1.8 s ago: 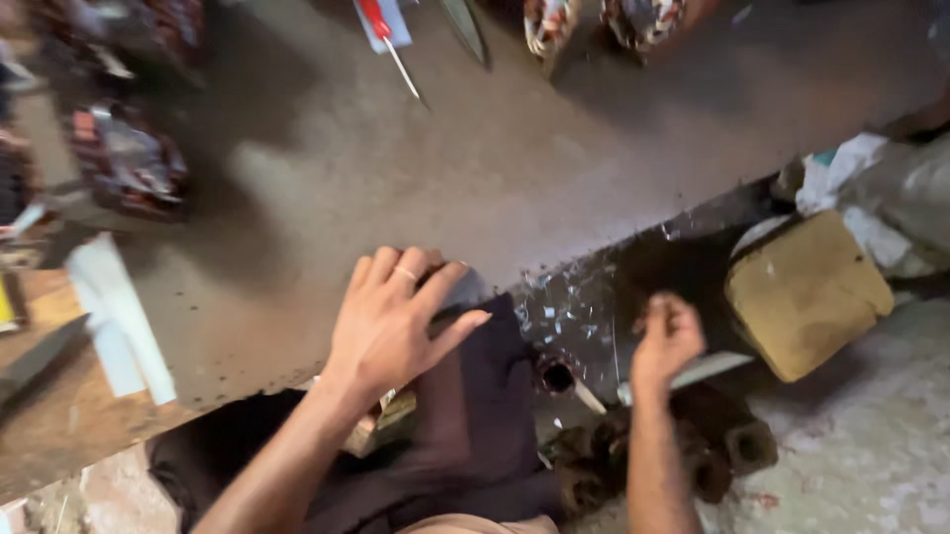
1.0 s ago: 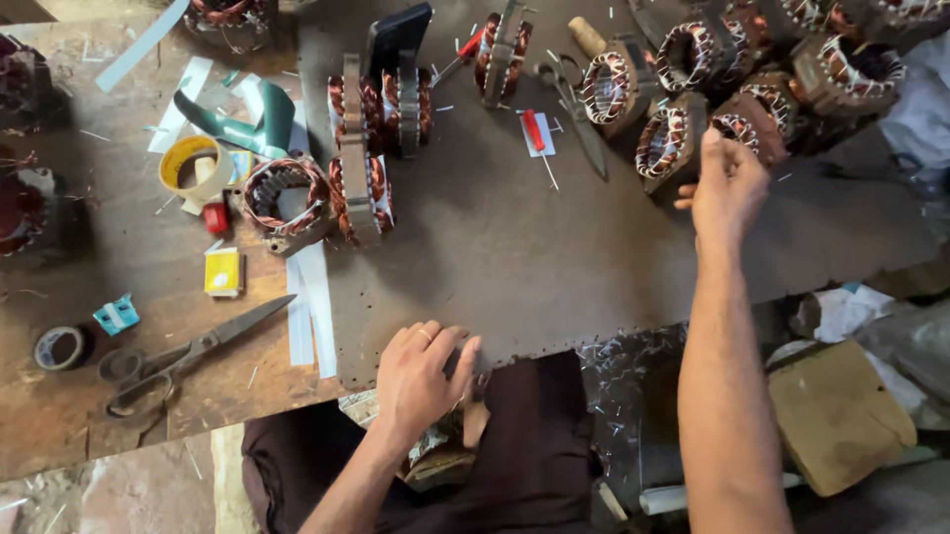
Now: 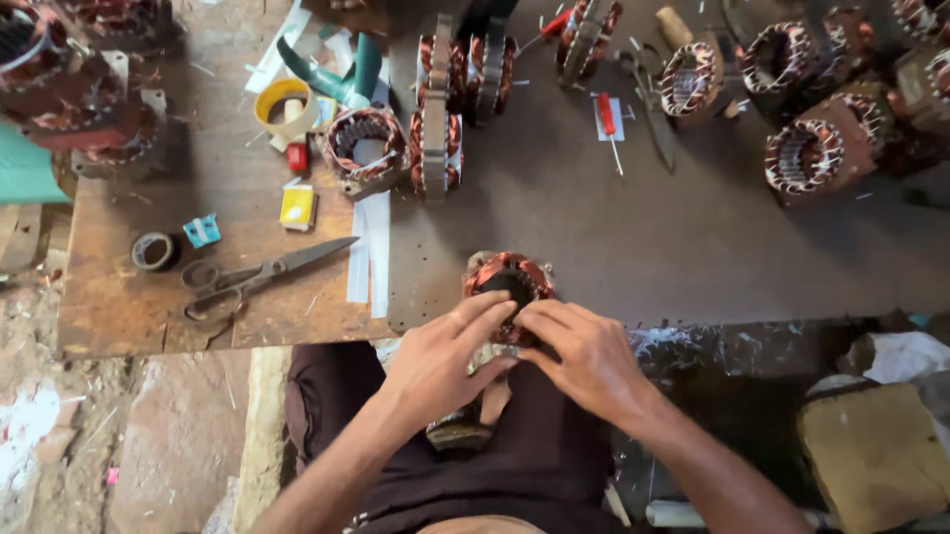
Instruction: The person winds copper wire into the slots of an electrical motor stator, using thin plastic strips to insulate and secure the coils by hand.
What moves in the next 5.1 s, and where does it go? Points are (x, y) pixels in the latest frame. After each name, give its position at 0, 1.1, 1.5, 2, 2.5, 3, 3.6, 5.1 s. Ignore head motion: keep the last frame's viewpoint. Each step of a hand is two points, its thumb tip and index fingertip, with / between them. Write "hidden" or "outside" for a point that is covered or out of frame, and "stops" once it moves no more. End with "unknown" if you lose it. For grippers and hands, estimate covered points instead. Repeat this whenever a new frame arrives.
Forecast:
copper-wound motor stator: (508, 292) (495, 276) (493, 273) (505, 278) (500, 273) stops
left hand: (502, 354)/(501, 309) (487, 336)/(482, 314) (498, 351)/(490, 315) (493, 341)/(489, 312) (489, 329)/(478, 305) (489, 330)/(482, 305) (492, 344)/(492, 300) (489, 332)/(483, 305)
right hand: (523, 354)/(522, 314) (506, 339)/(505, 313) (542, 324)/(521, 305) (511, 341)/(514, 309) (507, 333)/(504, 311) (508, 332)/(511, 306) (549, 316)/(516, 293) (544, 317)/(513, 295)

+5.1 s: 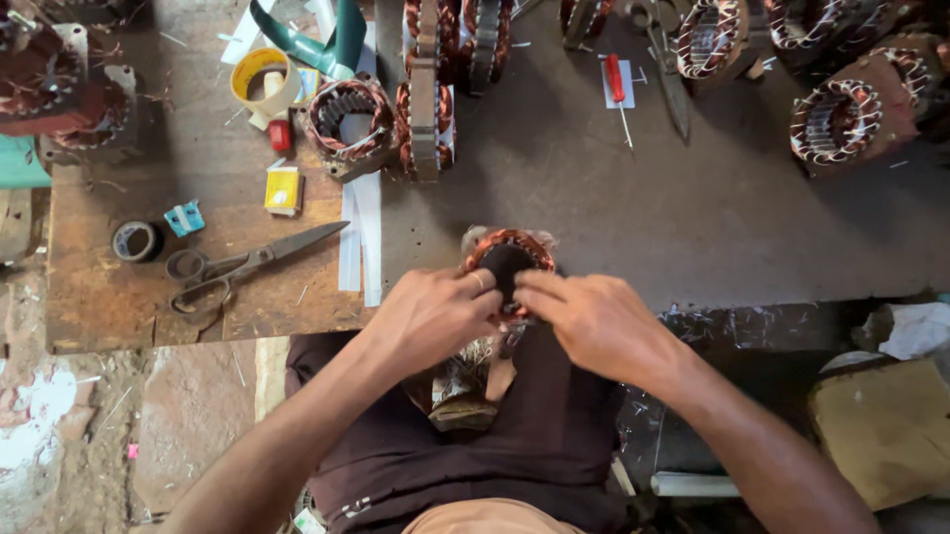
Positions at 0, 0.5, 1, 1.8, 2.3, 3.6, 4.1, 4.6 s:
copper-wound motor stator: (509, 268) (507, 275) (509, 275) (509, 285) (508, 278) (522, 284) (506, 272) (504, 278)
thin copper wire strand: hidden hidden hidden hidden hidden hidden (535, 317) (564, 300)
left hand: (496, 333)/(491, 304) (499, 335)/(494, 311) (490, 338)/(490, 304) (496, 272)/(468, 253) (458, 248)/(454, 247) (534, 223)/(563, 215) (523, 326)/(520, 293) (523, 325)/(514, 306)
right hand: (554, 319)/(523, 295) (513, 335)/(517, 308) (501, 334)/(512, 311) (525, 270)/(544, 254) (582, 241)/(584, 241) (580, 326)/(589, 297) (567, 320)/(552, 329) (639, 276)/(618, 287)

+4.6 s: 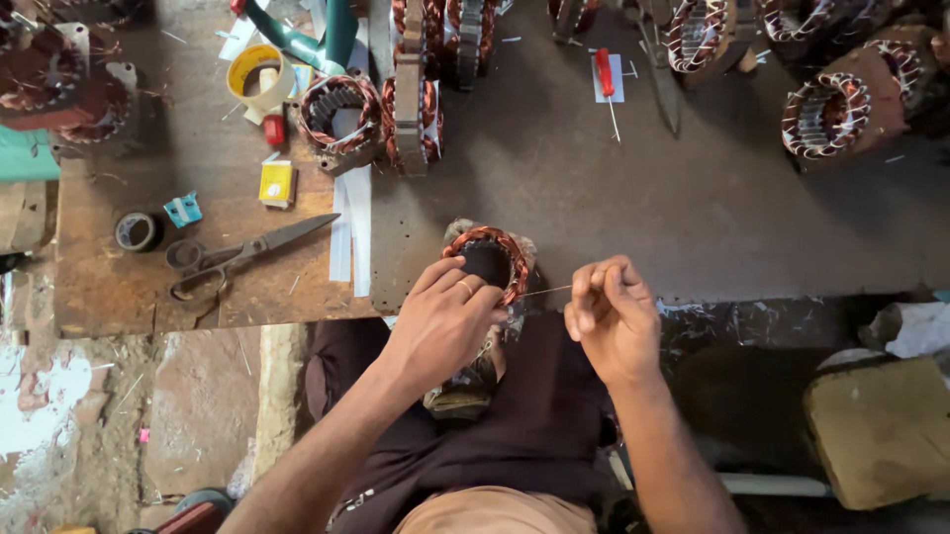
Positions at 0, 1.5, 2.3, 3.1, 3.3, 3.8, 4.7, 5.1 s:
copper-wound motor stator: (487, 266) (482, 262) (486, 282) (497, 294) (493, 300) (495, 284) (485, 270) (469, 254)
thin copper wire strand: (546, 289) (500, 355) hidden hidden hidden hidden (528, 312) (474, 370)
left hand: (505, 313)/(497, 293) (488, 329)/(502, 298) (491, 271)/(498, 239) (505, 292)/(516, 257) (498, 273)/(518, 269) (516, 296)/(517, 250) (506, 336)/(530, 283) (449, 316)/(485, 271)
right hand: (621, 267)/(600, 277) (513, 391)/(497, 389) (525, 275)/(520, 275) (542, 260)/(539, 260) (554, 273)/(550, 267) (550, 262)/(549, 271) (566, 306)/(557, 307) (490, 445)/(484, 434)

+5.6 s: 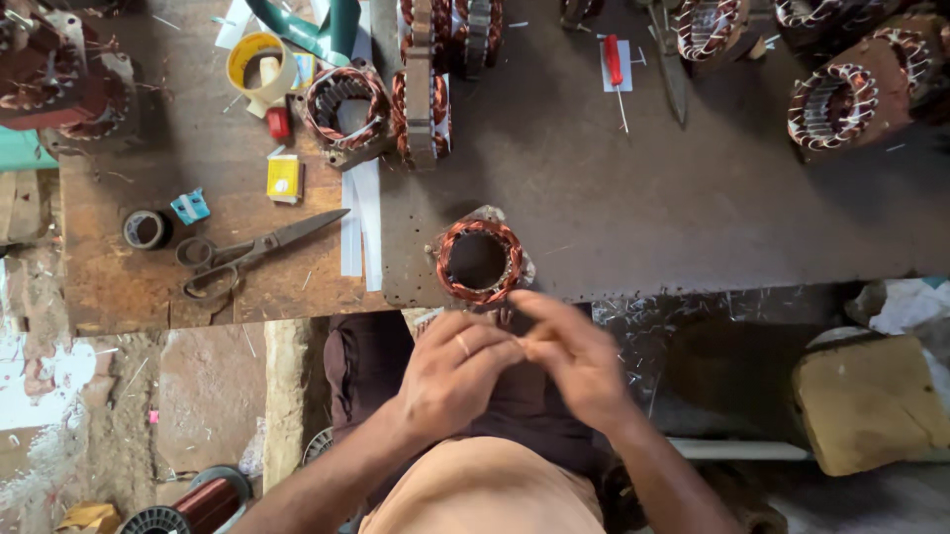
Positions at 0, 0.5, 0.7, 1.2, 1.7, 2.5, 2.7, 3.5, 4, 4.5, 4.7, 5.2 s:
copper-wound motor stator: (479, 258) (482, 256) (476, 247) (477, 261) (473, 254) (466, 251) (466, 262) (490, 283) (478, 279) (463, 252) (454, 253) (447, 251)
thin copper wire strand: (520, 338) (513, 352) (510, 357) (509, 342) (523, 289) (536, 323) (540, 334) hidden hidden hidden hidden (521, 317)
left hand: (506, 365)/(522, 343) (487, 310)/(488, 282) (497, 323)/(505, 291) (555, 510)/(575, 488) (508, 299)/(502, 280) (488, 309)/(494, 281) (519, 341)/(522, 317) (500, 259)/(511, 229) (497, 214)/(496, 209) (522, 309)/(501, 230) (477, 313)/(502, 254) (471, 307)/(484, 264)
right hand: (536, 345)/(524, 333) (588, 309)/(582, 316) (534, 408)/(510, 398) (529, 290)/(529, 261) (543, 268)/(531, 270) (557, 362)/(549, 360) (602, 314)/(580, 304) (523, 272)/(524, 258) (610, 263)/(608, 255) (573, 274)/(560, 279) (593, 271)/(575, 283) (582, 353)/(568, 365)

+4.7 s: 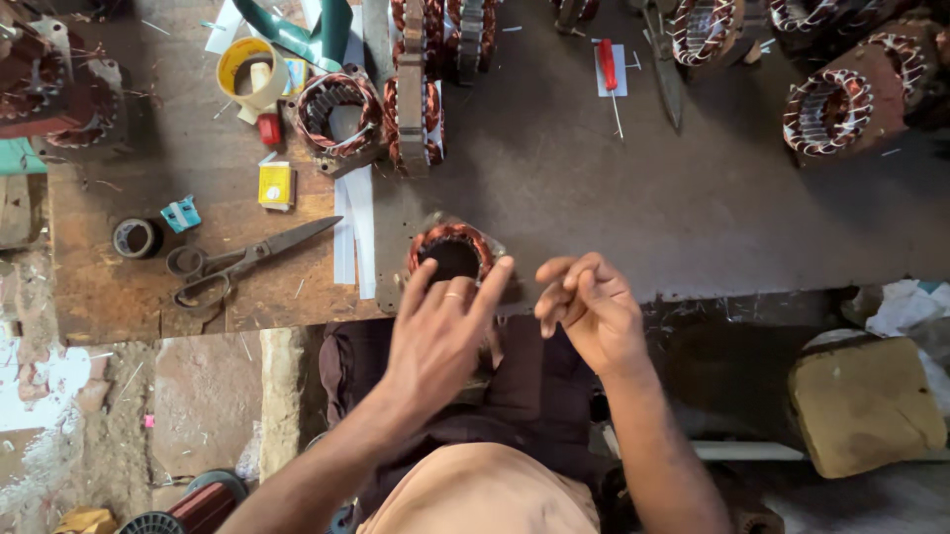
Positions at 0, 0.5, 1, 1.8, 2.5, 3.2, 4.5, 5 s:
copper-wound motor stator: (451, 257) (443, 255) (447, 268) (447, 266) (439, 269) (442, 276) (432, 269) (428, 267)
thin copper wire strand: hidden (518, 321) (521, 363) (525, 284) hidden hidden hidden hidden
left hand: (474, 317)/(499, 258) (468, 312)/(481, 268) (523, 486)/(552, 448) (471, 315)/(465, 295) (468, 331)/(481, 308) (476, 272)/(490, 231) (472, 325)/(488, 241) (451, 314)/(461, 262)
right hand: (591, 275)/(573, 288) (580, 358)/(565, 370) (522, 289)/(520, 263) (591, 245)/(582, 248) (580, 319)/(567, 310) (551, 239)/(544, 245) (543, 283)/(533, 288) (526, 351)/(516, 360)

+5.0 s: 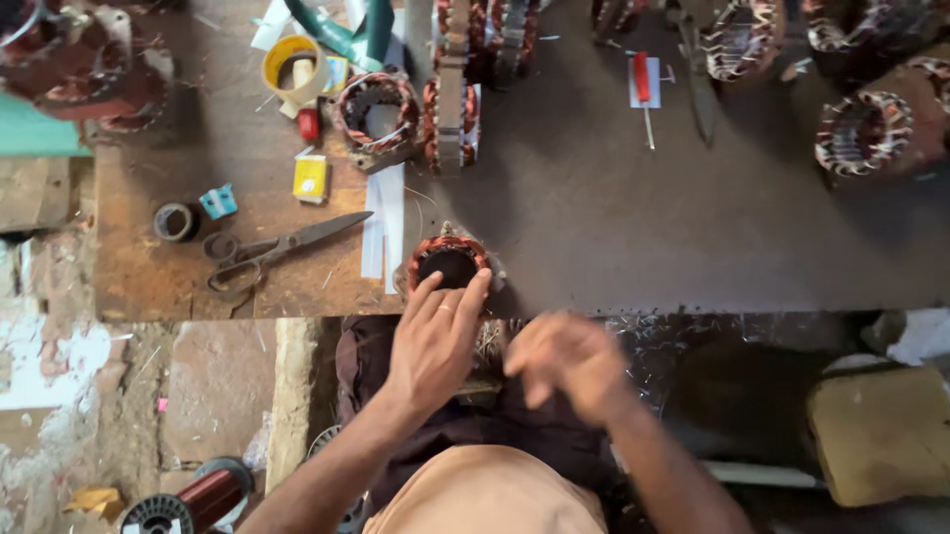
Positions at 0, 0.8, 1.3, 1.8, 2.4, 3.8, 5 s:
thin copper wire strand: hidden (524, 309) (517, 350) (499, 361) (534, 276) (495, 317) (512, 394)
left hand: (469, 315)/(483, 263) (482, 315)/(482, 284) (486, 341)/(502, 318) (480, 350)/(500, 313) (502, 297)/(485, 276) (477, 314)/(473, 303) (442, 293)/(441, 273)
right hand: (545, 353)/(533, 362) (595, 305)/(580, 317) (564, 371)/(548, 378) (531, 368)/(517, 371) (577, 265)/(565, 267) (523, 306)/(511, 312) (589, 266)/(587, 267)

